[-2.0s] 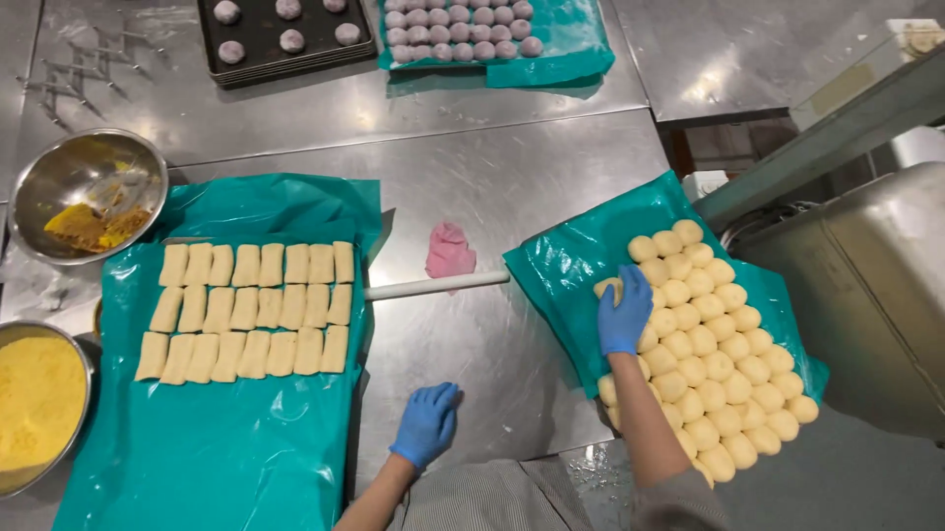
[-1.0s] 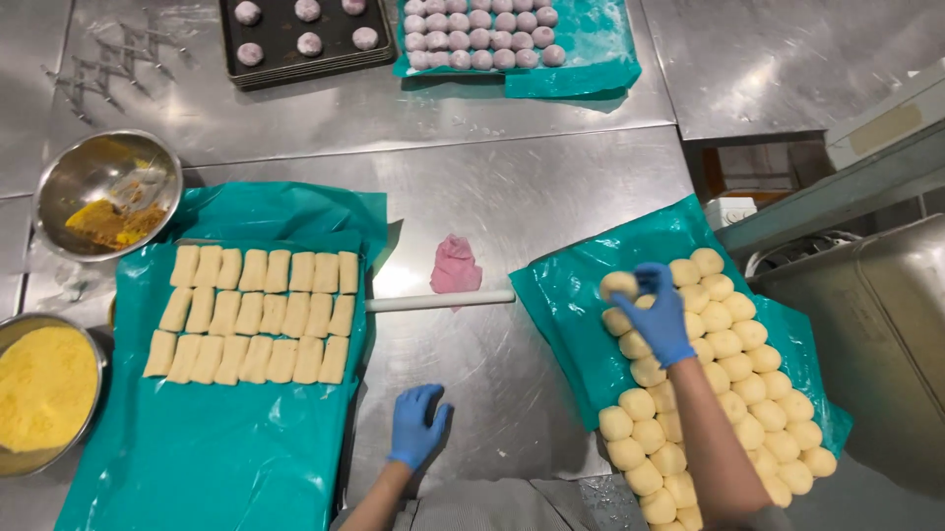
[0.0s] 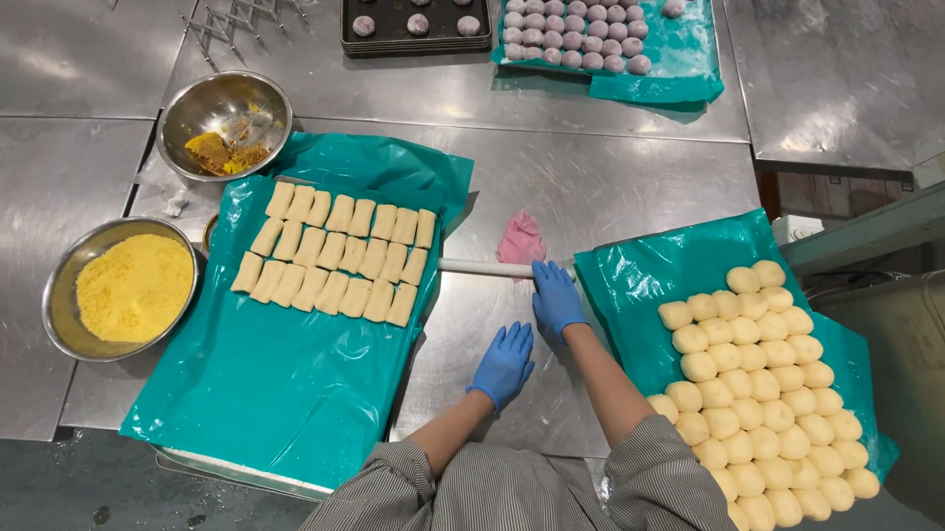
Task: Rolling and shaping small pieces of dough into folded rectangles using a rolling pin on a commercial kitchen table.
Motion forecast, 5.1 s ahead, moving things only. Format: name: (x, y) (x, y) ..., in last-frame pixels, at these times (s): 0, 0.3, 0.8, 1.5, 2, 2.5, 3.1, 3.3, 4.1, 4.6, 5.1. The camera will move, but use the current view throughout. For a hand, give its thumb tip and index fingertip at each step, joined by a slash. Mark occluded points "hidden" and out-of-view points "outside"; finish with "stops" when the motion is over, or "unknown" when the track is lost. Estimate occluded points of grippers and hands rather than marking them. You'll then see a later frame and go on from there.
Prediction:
white rolling pin: (505, 270) (507, 296) (519, 368) (519, 320) (519, 345) (518, 393) (517, 378) (515, 336) (519, 299) (516, 274) (516, 274)
pale dough piece: (515, 363) (514, 363) (513, 364) (513, 353) (514, 346) (512, 359) (512, 375) stops
left hand: (532, 365)/(531, 335) (529, 357)/(529, 331) (484, 374)/(480, 339) (499, 288)/(494, 257) (498, 298)/(486, 263) (487, 386)/(472, 347) (487, 382)/(478, 346) (490, 314)/(480, 280) (498, 321)/(501, 295) (504, 357)/(510, 329) (503, 375)/(505, 348)
right hand: (535, 291)/(535, 261) (530, 313)/(533, 300) (536, 384)/(539, 360) (531, 338)/(525, 319) (544, 306)/(552, 278) (532, 405)/(547, 371) (539, 387)/(551, 357) (541, 326)/(554, 294) (533, 326)/(539, 297) (515, 353)/(518, 324) (528, 369)/(531, 341)

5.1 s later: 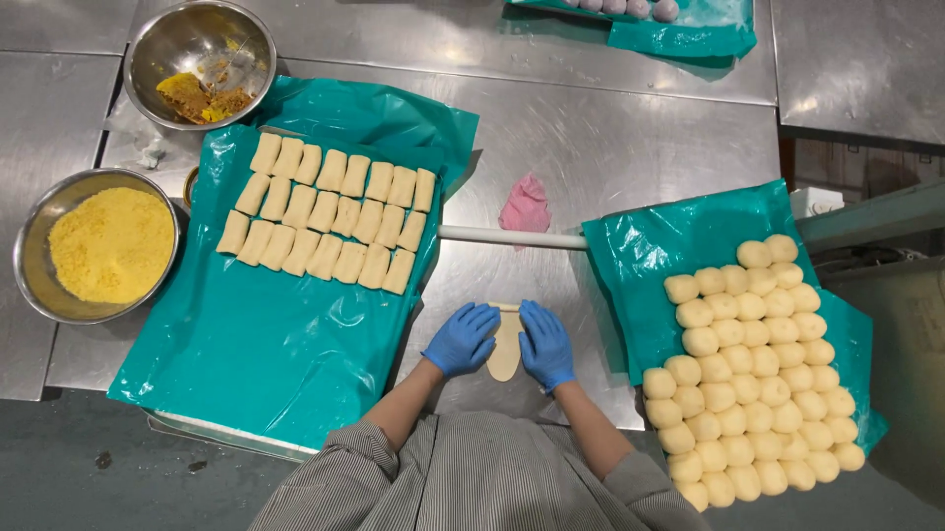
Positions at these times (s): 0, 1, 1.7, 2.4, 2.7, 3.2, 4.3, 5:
pale dough piece: (503, 341) (507, 330) (506, 324) (507, 330) (497, 334) (455, 321) (361, 327) (406, 301)
left hand: (495, 339)/(497, 312) (500, 357)/(494, 296) (497, 349)/(499, 308) (499, 339)/(498, 319) (500, 347)/(502, 316) (456, 332)/(452, 320) (357, 332)/(349, 319) (409, 300)/(397, 294)
right hand: (520, 333)/(523, 306) (508, 352)/(532, 294) (509, 336)/(516, 301) (507, 339)/(515, 320) (510, 349)/(508, 339) (459, 327)/(460, 302) (396, 286)/(405, 288) (619, 421)/(615, 411)

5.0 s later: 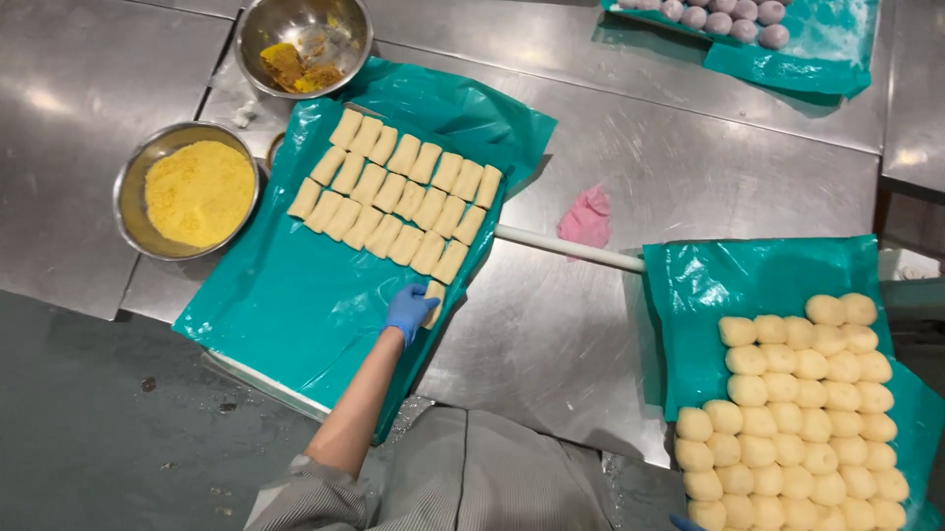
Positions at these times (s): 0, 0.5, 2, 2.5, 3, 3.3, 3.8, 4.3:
white rolling pin: (570, 248) (570, 248) (570, 248) (569, 269) (567, 307) (560, 350) (553, 326) (550, 317)
pale dough piece: (825, 310) (825, 310) (542, 357) (545, 355) (548, 353) (549, 352) (547, 336) (542, 349)
left hand: (438, 302)/(426, 294) (424, 297)/(401, 279) (534, 359)/(534, 338) (566, 377)/(572, 350) (568, 367)/(576, 349) (525, 351)/(533, 328) (531, 324)/(527, 290) (534, 285)/(527, 249)
right hand: (631, 461)/(629, 451) (786, 341)/(794, 328) (547, 372)/(558, 349) (598, 297)/(604, 276) (580, 330)/(588, 314) (576, 369)/(581, 351) (571, 345)/(594, 316) (561, 344)/(562, 328)

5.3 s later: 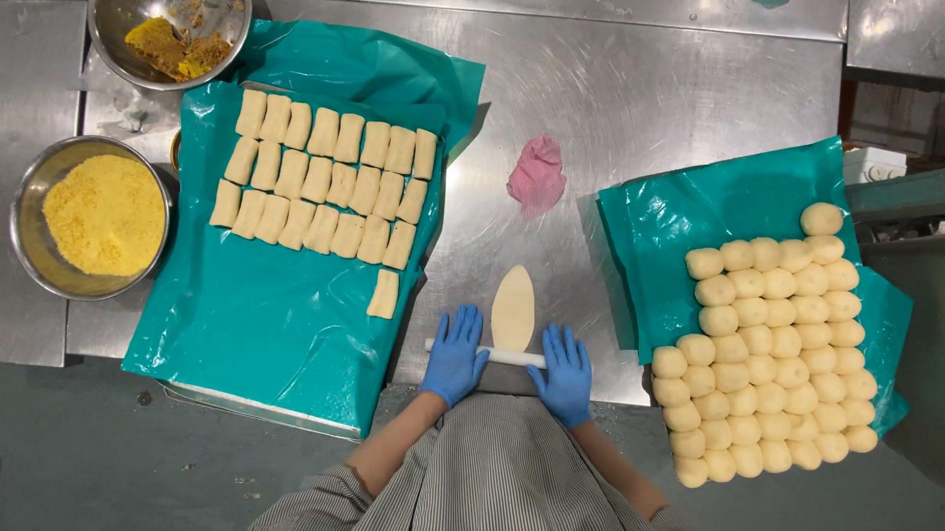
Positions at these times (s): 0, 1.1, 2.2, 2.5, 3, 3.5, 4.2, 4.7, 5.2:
white rolling pin: (506, 355) (519, 256) (517, 225) stops
pale dough piece: (512, 313) (511, 317) (513, 333) (512, 330) (514, 324) (515, 333) (514, 321) (513, 316) (518, 314)
left hand: (486, 353)/(476, 314) (502, 261)/(499, 234) (513, 304)/(516, 277) (509, 314)/(512, 289) (509, 348)/(504, 295) (503, 375)/(509, 308) (513, 350)/(512, 285) (512, 333)/(507, 271) (508, 334)/(511, 303)
right hand: (529, 364)/(549, 330) (537, 269)/(545, 243) (522, 293)/(524, 265) (524, 305)/(528, 276) (533, 333)/(546, 300) (517, 362)/(529, 311) (513, 347)/(533, 286) (517, 332)/(535, 275) (519, 329)/(526, 299)

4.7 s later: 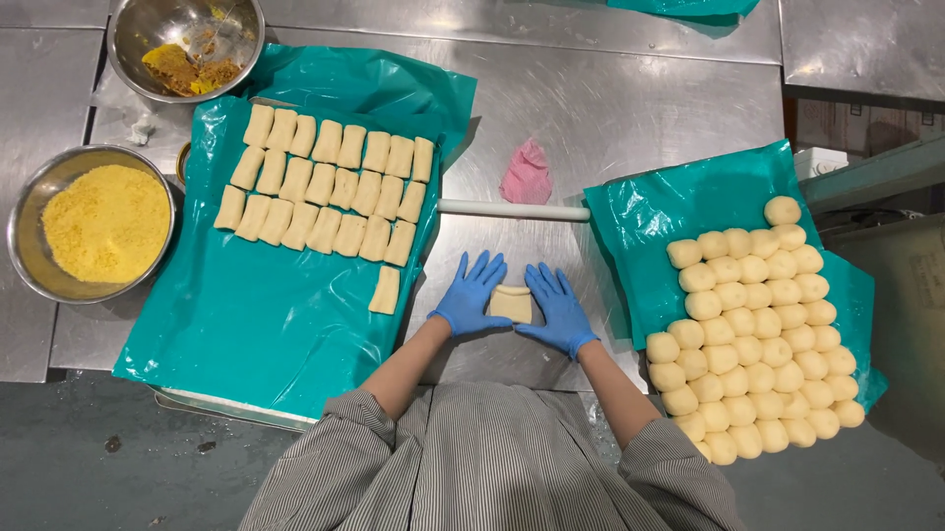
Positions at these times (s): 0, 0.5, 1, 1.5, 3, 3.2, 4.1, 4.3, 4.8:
pale dough piece: (511, 305) (515, 306) (514, 305) (490, 327) (449, 304) (448, 303) (360, 272) (347, 273) (363, 294)
left hand: (510, 323)/(503, 265) (506, 328)/(507, 297) (509, 315)/(508, 294) (492, 328)/(501, 305) (450, 302)/(449, 289) (447, 298)/(448, 286) (358, 266)/(352, 261) (348, 276)/(320, 264) (436, 258)/(421, 237)
right hand: (515, 321)/(530, 267) (517, 321)/(523, 291) (515, 311)/(521, 291) (508, 329)/(494, 322) (458, 293)/(455, 288) (461, 289)/(456, 283) (519, 301)/(508, 293) (614, 255)/(610, 242) (756, 204)/(788, 216)

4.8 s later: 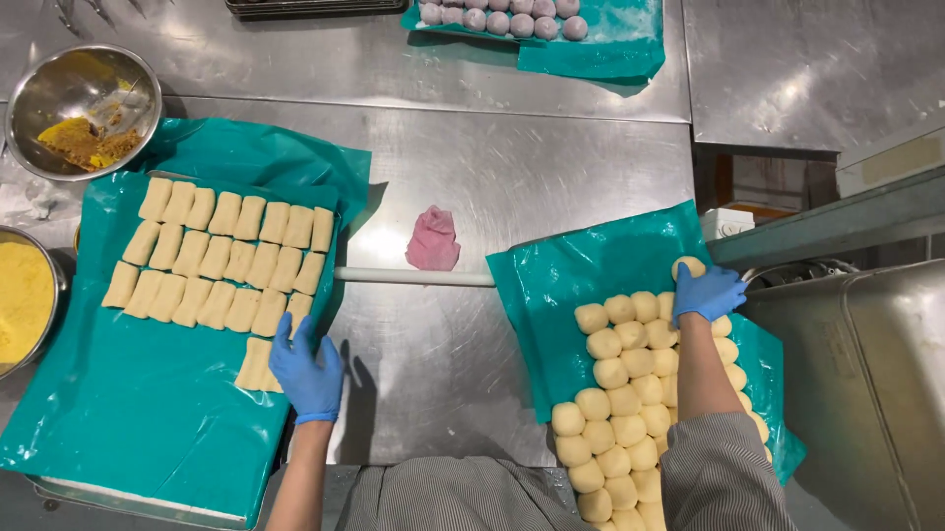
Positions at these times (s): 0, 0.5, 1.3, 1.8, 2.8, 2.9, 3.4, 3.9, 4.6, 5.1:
white rolling pin: (413, 276) (413, 276) (413, 276) (404, 300) (416, 367) (418, 349) (417, 348) (414, 385) (423, 428) (423, 317)
pale dough piece: (688, 270) (482, 353) (407, 392) (410, 387) (417, 376) (417, 369) (415, 374) (416, 377) stops
left hand: (326, 339)/(307, 319) (443, 363)/(442, 332) (419, 389)/(410, 364) (443, 400)/(448, 367) (401, 349)/(391, 311) (404, 325)/(392, 287) (402, 302)/(398, 275) (396, 336)/(383, 299) (381, 437)/(390, 410) (407, 268)/(394, 240)
right hand: (678, 263)/(710, 275) (483, 349)/(495, 325) (444, 376)/(444, 359) (443, 320)/(443, 296) (454, 360)/(464, 328) (457, 340)/(466, 309) (448, 362)/(441, 341) (451, 356)/(464, 319) (455, 448)/(455, 426) (456, 275)/(462, 249)

